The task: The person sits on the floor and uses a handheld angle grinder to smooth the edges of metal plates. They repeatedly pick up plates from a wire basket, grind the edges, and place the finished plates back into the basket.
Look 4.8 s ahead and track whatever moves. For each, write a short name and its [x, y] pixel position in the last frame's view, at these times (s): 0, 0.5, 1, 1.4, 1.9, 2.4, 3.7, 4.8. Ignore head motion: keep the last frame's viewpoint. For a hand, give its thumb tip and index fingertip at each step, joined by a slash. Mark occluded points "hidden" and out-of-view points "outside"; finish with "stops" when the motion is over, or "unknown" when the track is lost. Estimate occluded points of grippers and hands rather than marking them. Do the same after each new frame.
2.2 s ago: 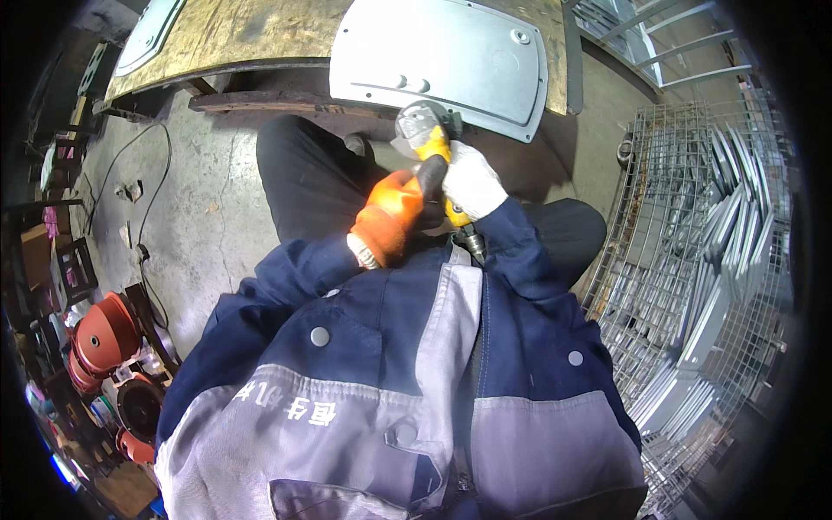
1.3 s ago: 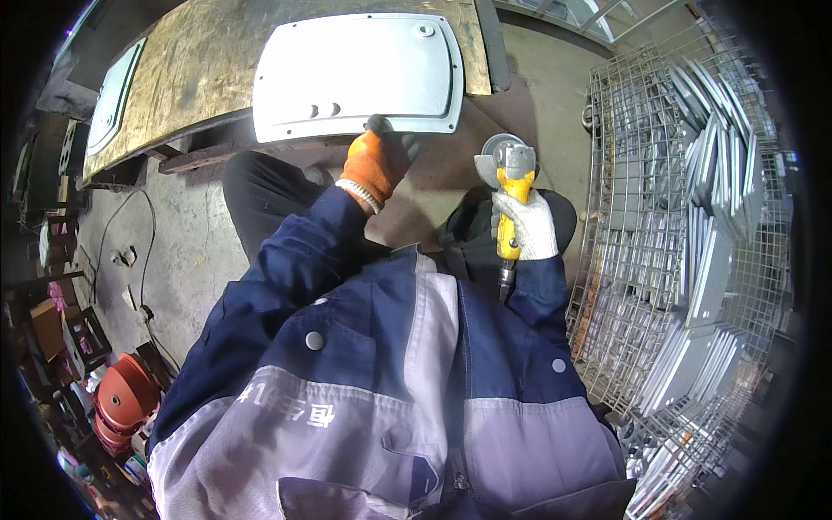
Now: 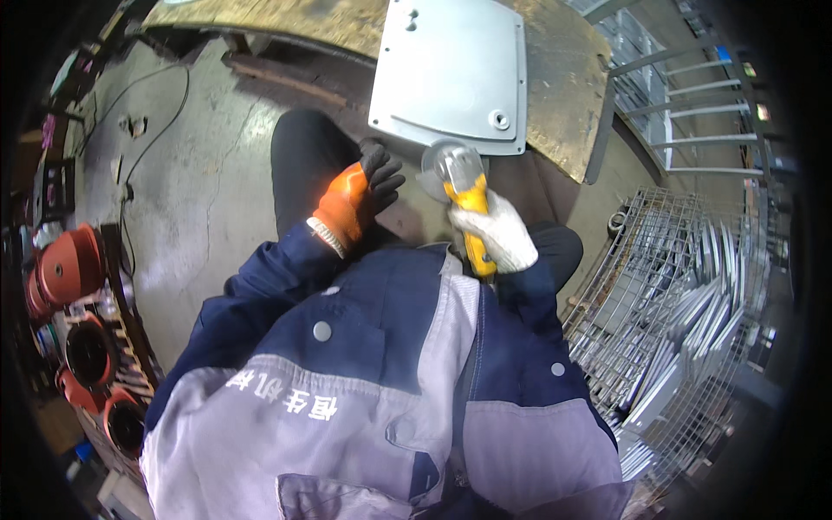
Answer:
yellow angle grinder: [469, 201] [582, 272] [546, 244] [512, 191] [453, 191] [430, 202] [536, 131] [512, 136]
grey metal cover plate: [451, 71] [437, 41] [386, 83] [391, 100] [386, 96] [383, 95] [413, 88] [415, 85]
left hand: [380, 168]/[395, 167] [381, 82]/[392, 89] [289, 99]/[310, 99] [289, 102]/[307, 109] [288, 106]/[308, 115] [290, 104]/[309, 114] [317, 124]/[343, 128] [316, 127]/[343, 126]
right hand: [456, 213]/[457, 199] [580, 290]/[565, 269] [537, 260]/[528, 243] [496, 209]/[497, 196] [440, 214]/[438, 199] [419, 229]/[420, 205] [543, 133]/[520, 133] [515, 141]/[500, 144]

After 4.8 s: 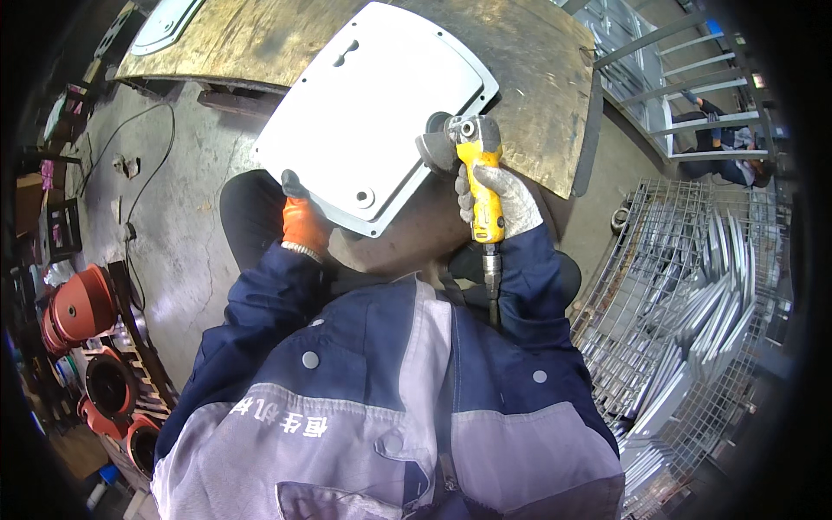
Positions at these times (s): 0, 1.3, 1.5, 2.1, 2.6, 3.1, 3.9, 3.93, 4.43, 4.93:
yellow angle grinder: [478, 164] [431, 257] [432, 259] [413, 224] [492, 145] [576, 238] [560, 172] [559, 170] [561, 172] [560, 141]
grey metal cover plate: [377, 114] [374, 128] [363, 122] [360, 124] [360, 128] [347, 85] outside stops
left hand: [286, 170]/[316, 161] [291, 161]/[311, 179] [267, 150]/[295, 160] [268, 149]/[293, 158] [264, 151]/[288, 160] [242, 114]/[259, 105] [342, 138]/[357, 125] [352, 140]/[365, 126] [452, 176]/[459, 167] [472, 187]/[482, 181]
right hand: [481, 170]/[467, 172] [427, 269]/[423, 260] [424, 281]/[426, 261] [407, 248]/[411, 230] [484, 155]/[488, 153] [585, 247]/[563, 233] [552, 170]/[544, 170] [552, 169]/[545, 169] [539, 178]/[552, 174] [533, 146]/[543, 154]

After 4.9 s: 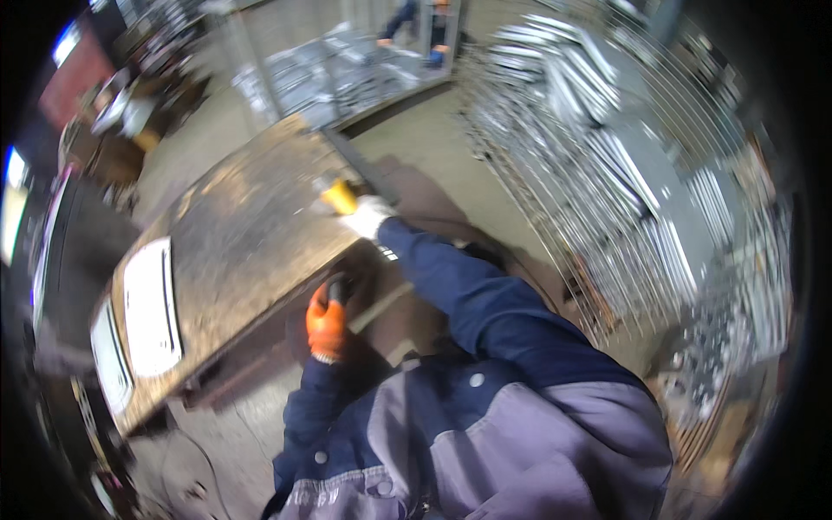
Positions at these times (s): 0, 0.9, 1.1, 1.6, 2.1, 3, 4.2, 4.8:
yellow angle grinder: [345, 200] [343, 204] [343, 204] [343, 204] [341, 197] [400, 216] [251, 344] [281, 356]
grey metal cover plate: hidden [638, 161] [631, 157] [514, 176] [227, 324] [277, 288] [269, 290] [269, 290]
left hand: [337, 290]/[339, 280] [501, 180]/[504, 180] [563, 182]/[563, 186] [493, 211]/[493, 191] [219, 416]/[222, 407] [257, 352]/[249, 341] [266, 367]/[279, 346] [293, 377]/[305, 370]
right hand: [340, 223]/[355, 215] [649, 193]/[644, 189] [637, 197]/[634, 192] [559, 253]/[550, 228] [343, 219]/[364, 204] [406, 210]/[394, 226] [264, 348]/[272, 332] [301, 353]/[305, 337]

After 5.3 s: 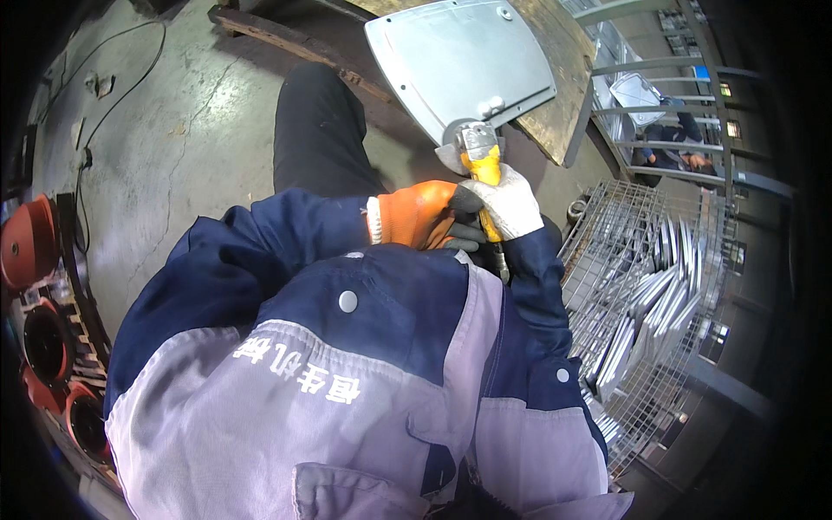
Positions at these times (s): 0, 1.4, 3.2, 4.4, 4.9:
yellow angle grinder: [484, 169] [382, 98] [501, 180] [419, 109] [503, 143]
left hand: [476, 200]/[491, 214] [380, 132]/[411, 131] [350, 70]/[366, 75] [411, 145]/[424, 150] [485, 172]/[477, 181]
right hand: [465, 185]/[476, 176] [369, 112]/[396, 104] [468, 198]/[476, 186] [395, 133]/[410, 120] [458, 157]/[469, 153]

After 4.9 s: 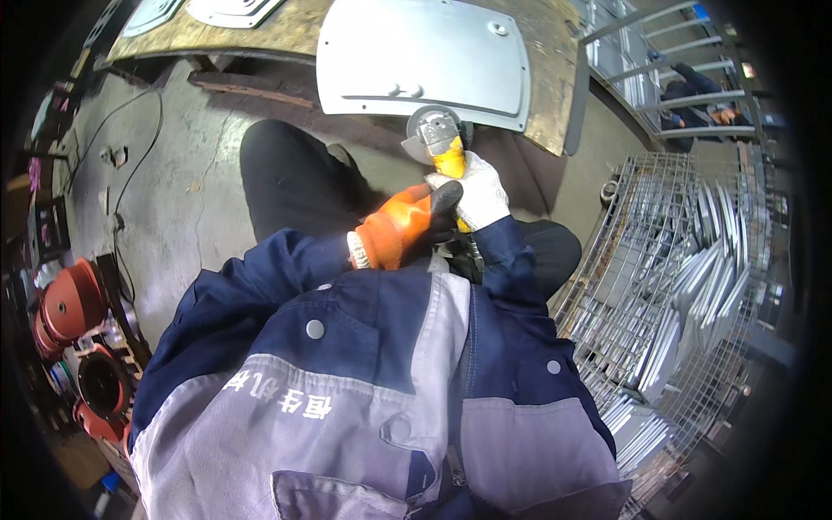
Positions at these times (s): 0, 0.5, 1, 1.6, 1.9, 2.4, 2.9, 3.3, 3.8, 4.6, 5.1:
yellow angle grinder: [449, 160] [541, 175] [467, 136] [549, 147] [574, 210] [538, 264] [501, 207] [446, 161] [526, 168] [413, 176] [520, 192]
grey metal cover plate: [424, 57] [424, 57] [424, 57] [424, 57] [426, 58] [439, 104] [456, 66] stops
left hand: [450, 191]/[443, 204] [543, 195]/[538, 207] [482, 171]/[484, 173] [547, 173]/[544, 183] [436, 117]/[449, 106] [369, 126]/[379, 127] [405, 162]/[412, 162] [442, 175]/[465, 191] [526, 177]/[531, 200] [434, 197]/[441, 198] [477, 186]/[484, 197]
right hand: [429, 177]/[446, 167] [518, 183]/[527, 174] [451, 154]/[457, 140] [533, 159]/[536, 148] [562, 213]/[562, 208] [527, 278]/[523, 263] [488, 226]/[489, 213] [438, 179]/[446, 164] [515, 184]/[515, 173] [417, 191]/[426, 181] [502, 205]/[509, 200]

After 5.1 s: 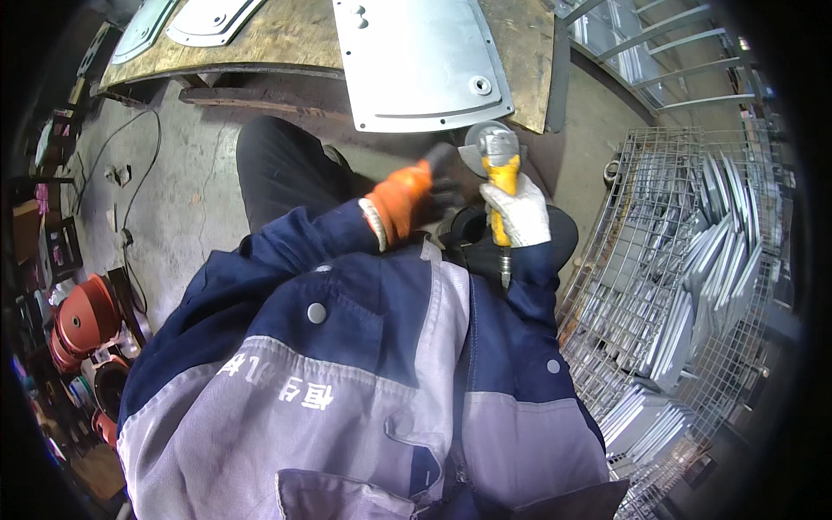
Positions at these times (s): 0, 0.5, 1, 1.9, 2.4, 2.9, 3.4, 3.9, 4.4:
yellow angle grinder: [501, 174] [434, 199] [448, 176] [492, 153] [505, 221] [477, 215] [459, 198] [450, 178] [357, 135]
grey metal cover plate: [419, 56] [377, 58] [378, 58] [378, 58] [379, 65] [379, 58] [375, 47] [399, 66] [399, 66]
left hand: [453, 171]/[463, 182] [310, 133]/[319, 114] [431, 194]/[450, 199] [479, 165]/[486, 172] [392, 143]/[412, 139] [308, 118]/[312, 123] [291, 84]/[299, 92] [298, 105]/[322, 102] [335, 159]/[371, 162]
right hand: [482, 189]/[490, 184] [417, 217]/[434, 202] [431, 192]/[443, 178] [478, 168]/[488, 163] [489, 230]/[495, 225] [463, 235]/[471, 226] [444, 221]/[453, 209] [430, 201]/[444, 185] [353, 152]/[364, 140]

